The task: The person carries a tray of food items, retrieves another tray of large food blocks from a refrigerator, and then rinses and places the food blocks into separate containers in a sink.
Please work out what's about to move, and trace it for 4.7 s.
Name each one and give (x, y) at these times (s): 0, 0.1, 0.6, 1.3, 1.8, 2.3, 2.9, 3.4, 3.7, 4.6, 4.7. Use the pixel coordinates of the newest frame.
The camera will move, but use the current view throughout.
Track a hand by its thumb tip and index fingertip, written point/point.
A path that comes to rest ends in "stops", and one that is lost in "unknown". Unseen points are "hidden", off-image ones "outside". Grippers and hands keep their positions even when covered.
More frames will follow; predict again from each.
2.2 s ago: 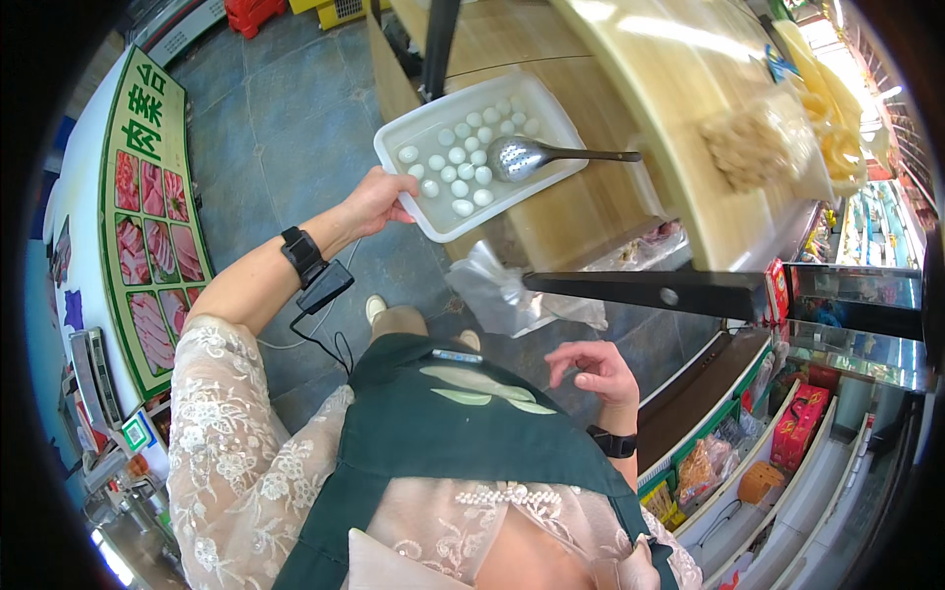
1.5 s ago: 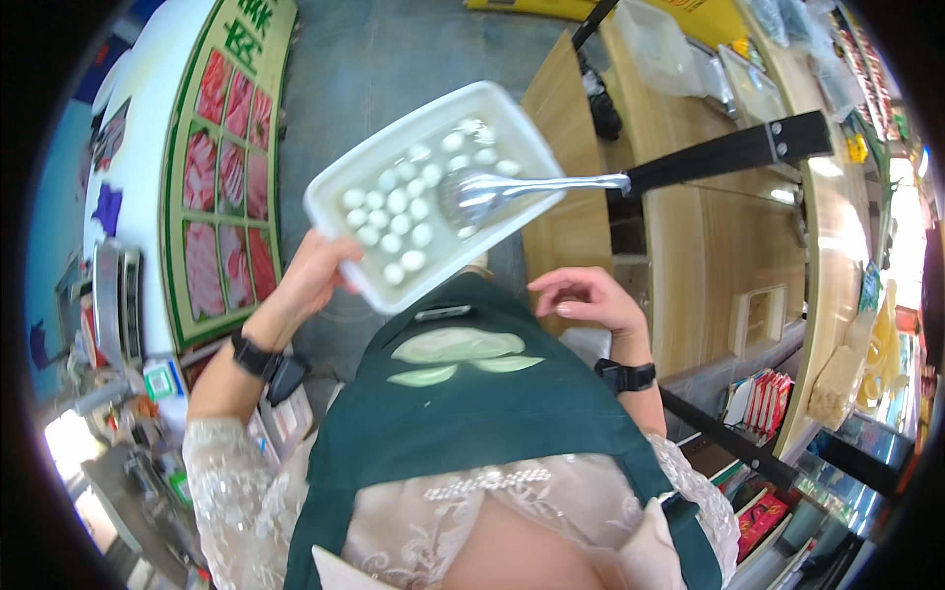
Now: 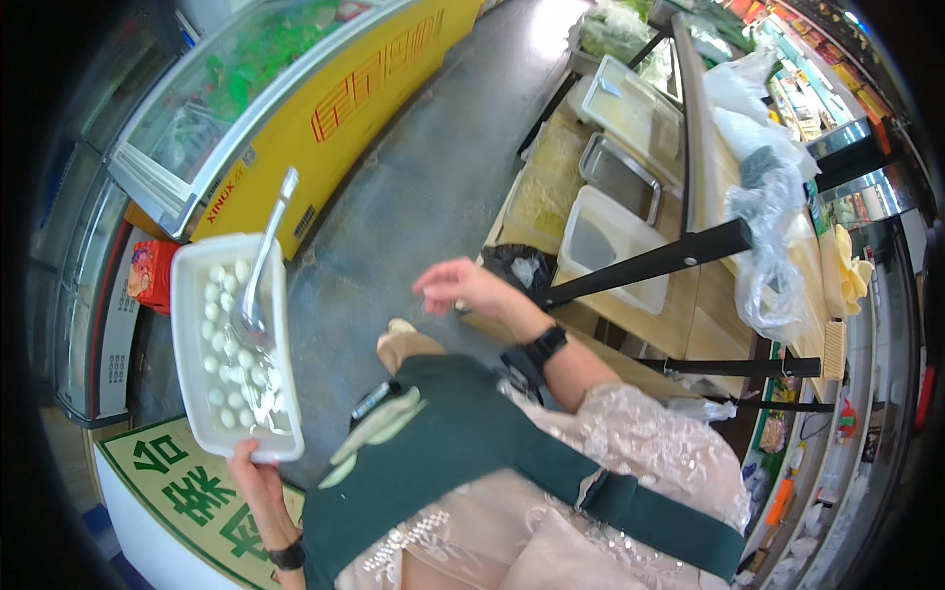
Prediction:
white plastic tray of peeled eggs with ladle: (236, 347) (226, 328) (180, 299) (97, 375) (69, 373) (51, 340) (52, 312) (58, 282) (62, 273) (72, 231) (74, 229)
left hand: (252, 437)/(244, 422) (242, 422)/(237, 409) (193, 373)/(194, 360) (109, 420)/(112, 415) (76, 400)/(80, 400) (53, 371)/(56, 368) (50, 343)/(54, 340) (53, 315)/(57, 313) (56, 307)/(60, 305) (70, 260)/(73, 256) (72, 255)/(74, 252)
right hand: (427, 292)/(419, 291) (407, 260)/(400, 262) (295, 198)/(290, 204) (126, 271)/(129, 275) (69, 239)/(70, 241) (73, 213)/(75, 212) (78, 160)/(87, 142) (93, 128)/(98, 121) (73, 168)/(78, 155) unknown

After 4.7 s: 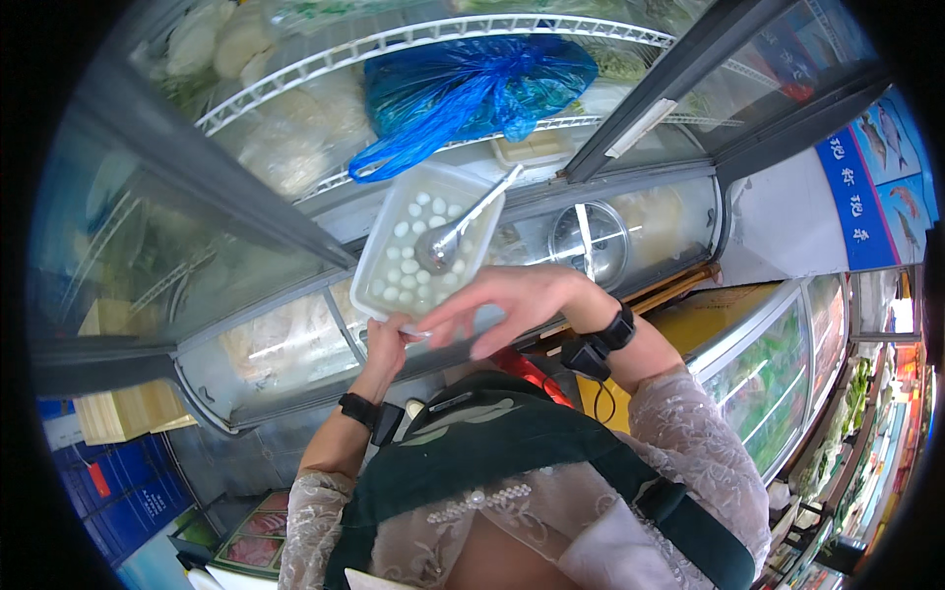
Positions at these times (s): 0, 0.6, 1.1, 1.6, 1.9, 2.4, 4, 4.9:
white plastic tray of peeled eggs with ladle: (427, 246) (393, 211) hidden hidden hidden hidden hidden hidden
white plastic tray of tofu blocks: (533, 146) (533, 146) (538, 155) (517, 171) (509, 217) (560, 396) outside outside
white tofu block: hidden hidden hidden (517, 165) (514, 231) (556, 403) outside outside
white tofu block: hidden hidden hidden hidden (476, 190) (549, 341) outside outside
left hand: (405, 317)/(407, 301) (388, 231)/(386, 228) (361, 209)/(365, 207) (378, 229)/(390, 228) (393, 291)/(403, 284) (408, 347)/(419, 338) outside/(629, 587) outside
right hand: (481, 361)/(422, 332) (542, 169)/(534, 172) (536, 166)/(532, 164) (530, 195)/(525, 192) (536, 273)/(533, 264) (546, 455)/(555, 437) outside outside

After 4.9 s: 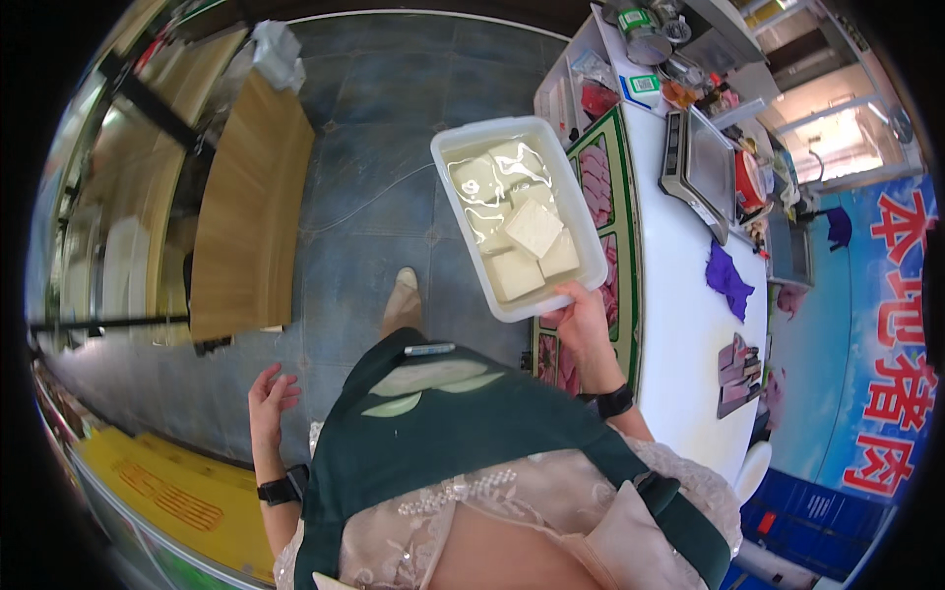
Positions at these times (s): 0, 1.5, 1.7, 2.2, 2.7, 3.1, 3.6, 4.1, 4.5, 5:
white plastic tray of tofu blocks: (518, 217) outside outside (656, 10) (707, 57) (740, 91) (757, 120) (755, 132) stops
white tofu block: (533, 229) outside outside (656, 11) (706, 56) (739, 90) (756, 118) (754, 130) stops
white tofu block: (475, 181) outside outside (658, 9) (713, 62) (745, 96) (763, 127) hidden hidden hidden
left hand: (283, 375)/(280, 362) outside outside outside outside/(685, 5) (712, 29)/(715, 36) (761, 90)/(770, 103) (757, 131)/(762, 149) unknown
right hand: (563, 280)/(556, 266) outside outside (647, 5)/(648, 11) (695, 44)/(695, 50) (730, 77)/(730, 83) (749, 104)/(747, 110) (749, 114)/(746, 120) (752, 114)/(749, 119) (761, 118)/(756, 118)

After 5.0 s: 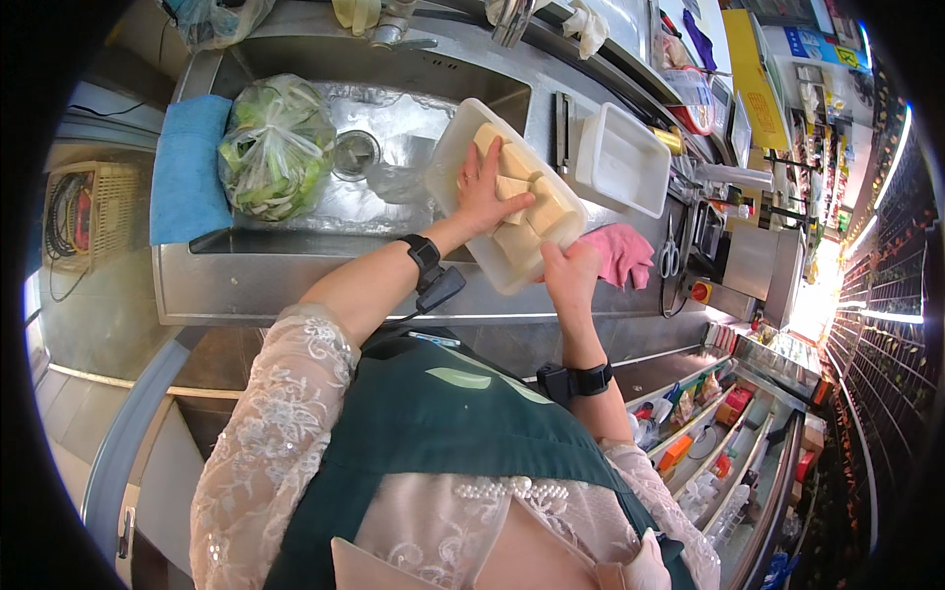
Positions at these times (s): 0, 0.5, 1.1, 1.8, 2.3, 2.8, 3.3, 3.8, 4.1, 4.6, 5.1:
white plastic tray of tofu blocks: (505, 195) (495, 189) (488, 190) (467, 213) (437, 161) (424, 154) stops
white tofu block: (512, 198) (502, 183) (496, 179) (485, 212) (441, 162) (429, 159) (431, 164) (428, 163) (419, 158) (412, 166) (414, 167)
left hand: (533, 204)/(495, 141) (522, 188)/(475, 134) (517, 182)/(468, 132) (471, 210)/(467, 155) (267, 124)/(259, 109) (279, 115)/(275, 100) (249, 97)/(242, 87) (279, 165)/(265, 155) (283, 264)/(278, 245) (293, 290)/(290, 275) (290, 293)/(289, 277)
right hand: (547, 245)/(544, 247) (535, 231)/(550, 240) (533, 228)/(548, 238) (529, 261)/(523, 252) (470, 216)/(466, 212) (443, 209)/(439, 208) (447, 208)/(444, 210) (439, 178)/(454, 163) (415, 170)/(429, 150) (411, 172)/(416, 153) (406, 183)/(412, 151)

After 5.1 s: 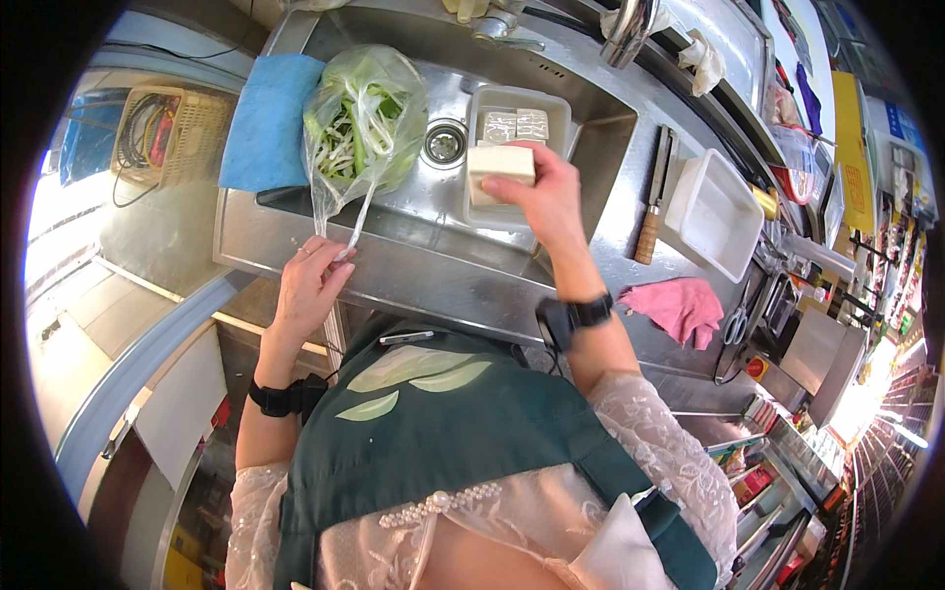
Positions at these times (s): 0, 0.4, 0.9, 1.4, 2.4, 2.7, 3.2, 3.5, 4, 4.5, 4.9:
clear plastic bag of green vegetable scraps: (365, 124) (370, 125) (370, 126) (372, 124) (370, 126) (371, 125) (375, 98) (369, 125) (376, 122) (359, 125) (357, 130)
white tofu block: (499, 173) (538, 475) (525, 505) (526, 516) (601, 216) (598, 216) (621, 324) (641, 520) (578, 407) (384, 186) (336, 161)
left hand: (346, 267)/(349, 251) (353, 260)/(356, 247) (358, 262)/(360, 247) (362, 261)/(366, 246) (361, 264)/(363, 248) (362, 264)/(365, 248) (367, 257)/(371, 240) (364, 267)/(369, 250) (378, 264)/(381, 242) (368, 288)/(366, 253) (350, 283)/(344, 251)
right hand: (488, 187)/(501, 155) (592, 530)/(629, 495) (604, 554)/(645, 524) (610, 576)/(655, 541) (636, 156)/(575, 158) (633, 150)/(564, 121) (693, 158)/(465, 273) (802, 377)/outside (711, 284)/(379, 463) (393, 145)/(383, 156) (455, 130)/(463, 118)

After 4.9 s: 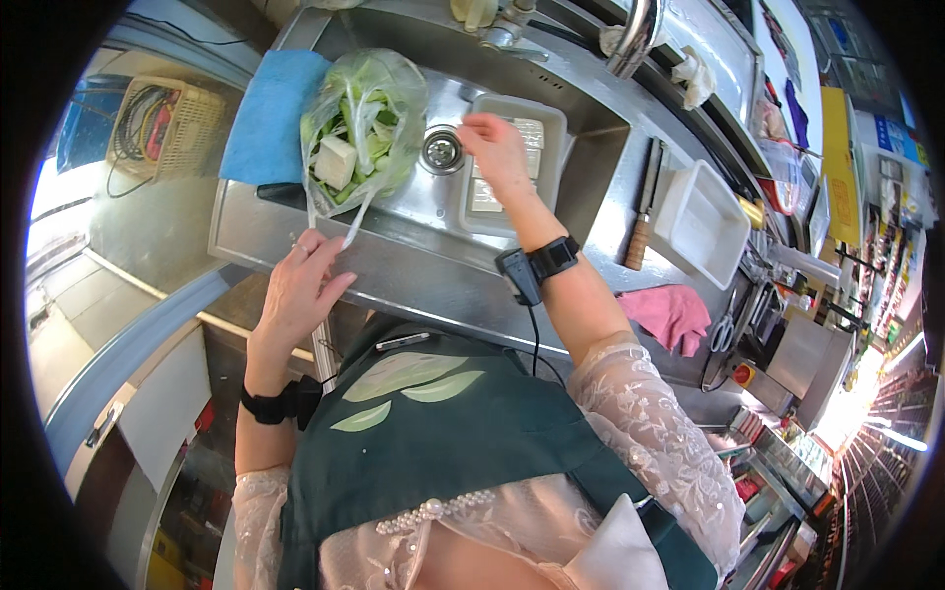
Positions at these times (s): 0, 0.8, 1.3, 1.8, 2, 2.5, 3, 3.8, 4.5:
white plastic tray of tofu blocks: (512, 165) (512, 165) (512, 165) (512, 165) (512, 165) (512, 165) (512, 165) (515, 168) (617, 374)
clear plastic bag of green vegetable scraps: (363, 128) (366, 122) (367, 122) (372, 117) (364, 123) (368, 121) (378, 119) (404, 128) (430, 169)
white tofu block: (524, 141) (500, 135) (497, 133) (515, 451) (523, 509) (483, 118) (500, 130) (532, 126) (647, 346)
left hand: (347, 279)/(343, 247) (337, 291)/(336, 253) (346, 287)/(344, 252) (350, 283)/(351, 251) (348, 283)/(349, 254) (346, 284)/(348, 253) (348, 285)/(348, 256) (365, 267)/(373, 239) (472, 248)/(481, 216)
right hand: (456, 135)/(463, 125) (489, 145)/(491, 123) (493, 150)/(501, 130) (543, 369)/(525, 221) (500, 432)/(563, 366) (487, 151)/(495, 113) (490, 144)/(495, 124) (525, 191)/(527, 200) (584, 362)/(583, 352)

